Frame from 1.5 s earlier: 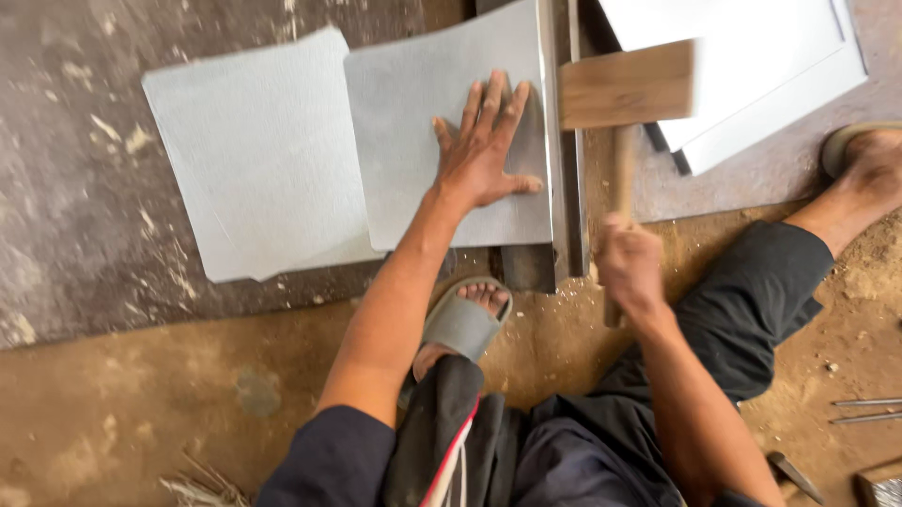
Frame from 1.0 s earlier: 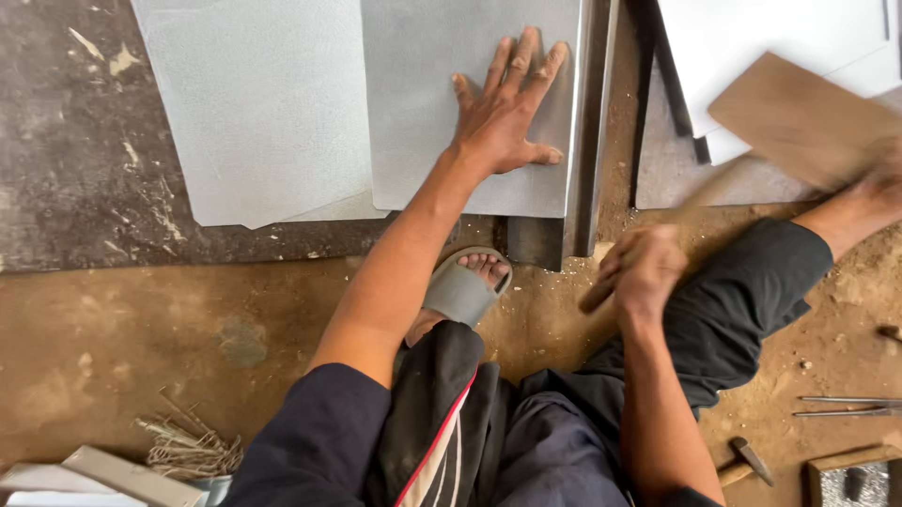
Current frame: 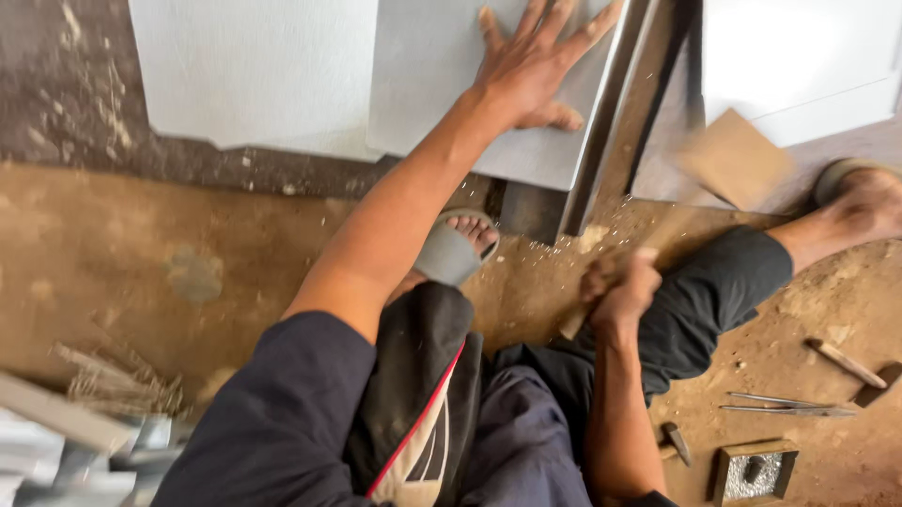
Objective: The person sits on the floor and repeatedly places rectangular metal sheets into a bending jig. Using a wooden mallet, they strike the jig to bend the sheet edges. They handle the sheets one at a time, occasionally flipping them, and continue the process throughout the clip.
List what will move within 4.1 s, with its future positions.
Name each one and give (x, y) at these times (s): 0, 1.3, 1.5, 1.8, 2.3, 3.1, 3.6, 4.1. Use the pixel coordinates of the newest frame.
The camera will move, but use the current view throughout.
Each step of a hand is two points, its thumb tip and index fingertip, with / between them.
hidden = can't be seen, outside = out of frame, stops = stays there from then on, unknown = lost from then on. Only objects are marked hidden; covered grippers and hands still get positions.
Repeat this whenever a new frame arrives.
wooden mallet: (705, 190) (811, 76) (787, 30) (713, 94) (638, 228) stops
square metal sheet: (493, 54) (505, 34) (504, 41) (499, 40) (500, 43) (473, 66) (495, 53) (505, 55)
left hand: (569, 128)/(611, 5) (574, 132)/(615, 6) (574, 132)/(618, 3) (575, 120)/(598, 12) (450, 157)/(462, 162) (361, 32)/(361, 61) (543, 142)/(599, 85) (557, 126)/(619, 73)
right hand: (653, 252)/(619, 272) (739, 130)/(691, 153) (727, 101)/(680, 133) (688, 161)/(651, 186) (598, 273)/(607, 269) (574, 146)/(572, 192) (579, 128)/(571, 163) (600, 227)/(616, 253)

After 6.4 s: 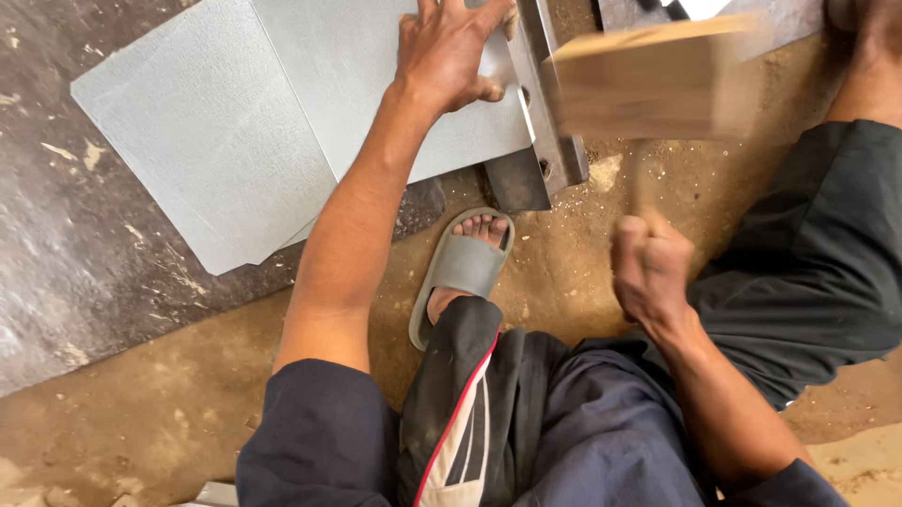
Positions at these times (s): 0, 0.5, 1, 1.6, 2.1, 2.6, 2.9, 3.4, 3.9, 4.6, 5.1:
wooden mallet: (645, 127) (666, 138) (675, 129) outside outside outside outside outside outside outside (699, 68)
square metal sheet: (395, 49) (402, 61) (413, 61) (408, 67) (411, 64) (410, 65) (406, 64) (411, 62) (413, 60) (401, 66) (401, 62)
left hand: (494, 101)/(503, 25) (505, 91)/(510, 30) (512, 84)/outside (515, 102)/(532, 5) (517, 106)/(528, 16) (512, 107)/(523, 9) (511, 103)/(523, 2) (512, 102)/(524, 8) (509, 102)/(524, 7) (513, 104)/outside (510, 98)/outside
right hand: (630, 228)/(623, 248) (663, 209)/(642, 245) (668, 200)/(649, 236) (606, 36)/(598, 86) outside/(607, 41) (606, 53)/(620, 97) (620, 50)/(615, 94) outside/(635, 25) outside/(622, 23) (642, 136)/(628, 169) (647, 191)/(633, 219)

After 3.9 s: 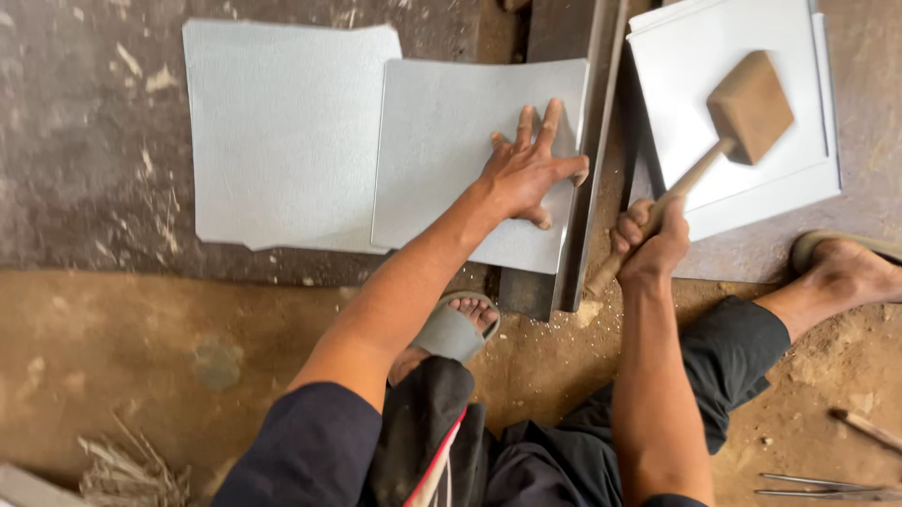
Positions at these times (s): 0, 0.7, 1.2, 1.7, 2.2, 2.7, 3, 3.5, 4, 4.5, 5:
wooden mallet: (723, 146) (733, 246) (700, 279) (662, 232) (677, 152) (721, 294) (667, 290) (674, 262) (706, 230) (773, 172) (645, 302)
left hand: (537, 228)/(578, 171) (538, 231)/(552, 130) (537, 225)/(554, 126) (532, 230)/(562, 136) (542, 229)/(563, 133) (547, 236)/(564, 135) (550, 235)/(566, 130) (554, 233)/(574, 129) (552, 236)/(573, 129) (554, 240)/(575, 133) (521, 280)/(520, 271)
right hand: (668, 190)/(640, 218) (630, 303)/(610, 323) (619, 347)/(599, 364) (620, 313)/(600, 328) (639, 245)/(613, 269) (632, 336)/(602, 354) (623, 345)/(596, 365) (637, 311)/(609, 329) (646, 265)/(620, 291) (680, 216)/(652, 239) (609, 337)/(597, 356)

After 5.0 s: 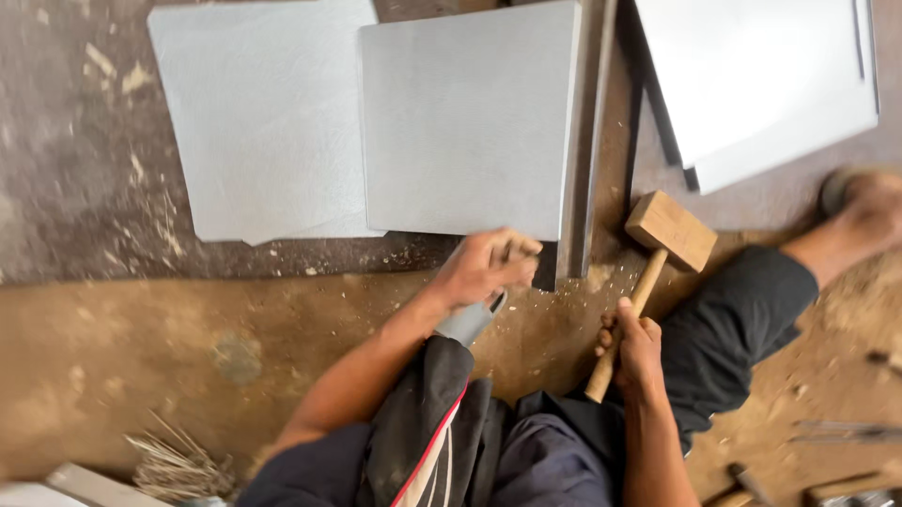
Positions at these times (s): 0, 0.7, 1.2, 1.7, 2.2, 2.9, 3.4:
square metal sheet: (468, 124) (483, 163) (482, 147) (433, 132) (434, 141) (339, 156) (239, 130)
square metal sheet: hidden hidden hidden hidden hidden (519, 155) (484, 142)
left hand: (524, 250)/(524, 240) (393, 168)/(386, 178) (423, 163)/(392, 127) (463, 200)/(429, 89) (466, 203)/(427, 91) (302, 184)/(253, 106) (343, 158)/(290, 95)
right hand: (625, 299)/(613, 318) (646, 267)/(617, 262) (533, 244)/(537, 220) (443, 271)/(447, 175) (455, 257)/(450, 196) (596, 199)/(608, 247) (567, 189)/(574, 228)

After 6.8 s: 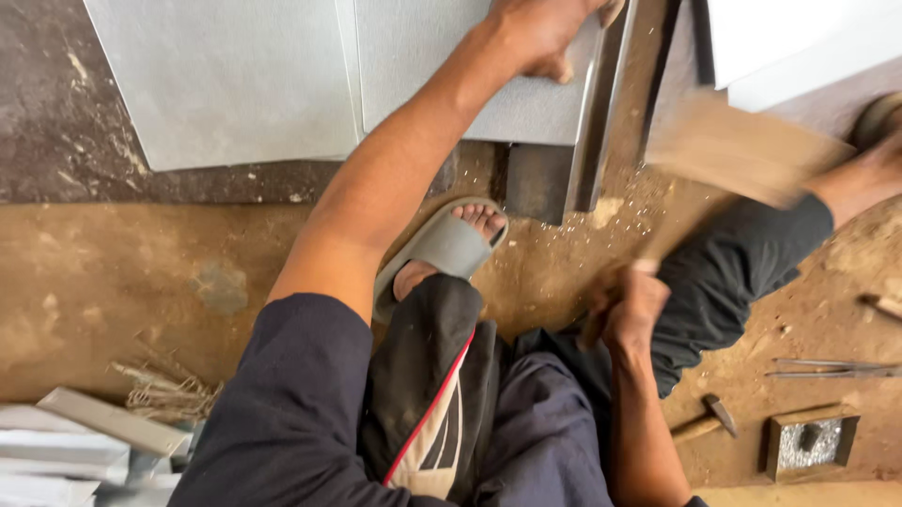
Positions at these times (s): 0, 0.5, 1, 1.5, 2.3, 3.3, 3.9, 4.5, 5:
wooden mallet: (712, 190) (627, 155) outside outside outside outside outside (859, 5) (673, 84)
square metal sheet: hidden outside (477, 30) (479, 27) (480, 31) (481, 30) (484, 27) (481, 26) (472, 26)
right hand: (655, 263)/(625, 279) (619, 223)/(601, 257) (675, 86)/(646, 128) (697, 82)/(669, 135) (707, 99)/(665, 142) (768, 88)/(698, 118) (710, 74)/(684, 131) (715, 134)/(678, 151) (636, 204)/(621, 224)

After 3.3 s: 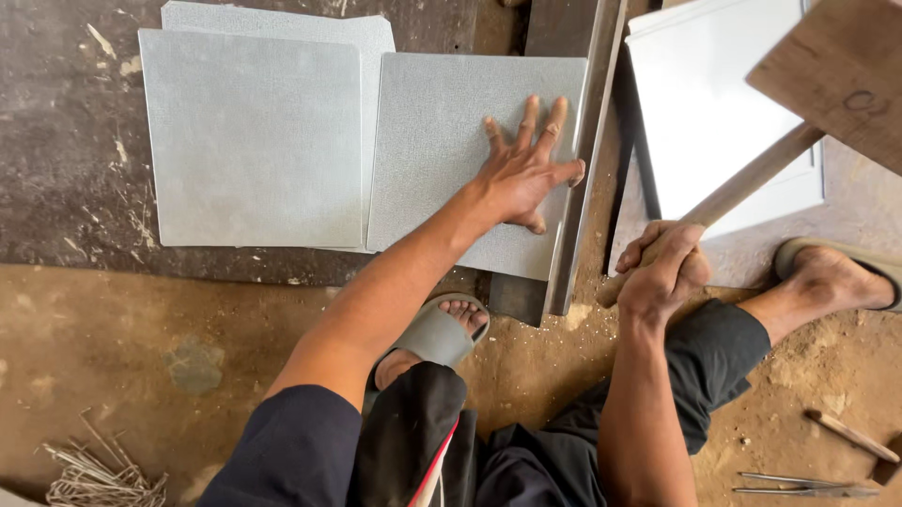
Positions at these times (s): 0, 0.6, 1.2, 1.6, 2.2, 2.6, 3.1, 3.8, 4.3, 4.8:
wooden mallet: (815, 130) (749, 135) (757, 181) (630, 218) (637, 270) (751, 257) (707, 186) (637, 140) (624, 229) (606, 277)
left hand: (536, 235)/(575, 170) (538, 233)/(577, 170) (542, 232)/(570, 124) (533, 229)/(552, 119) (534, 227)/(553, 124) (539, 227)/(561, 125) (542, 228)/(568, 122) stops
right hand: (699, 233)/(649, 249) (656, 216)/(639, 256) (663, 262)/(635, 273) (602, 313)/(591, 330) (604, 347)/(582, 365) (635, 306)/(605, 316) (648, 248)/(621, 264) (624, 217)/(605, 244) (611, 298)/(593, 319) (602, 346)/(583, 377)

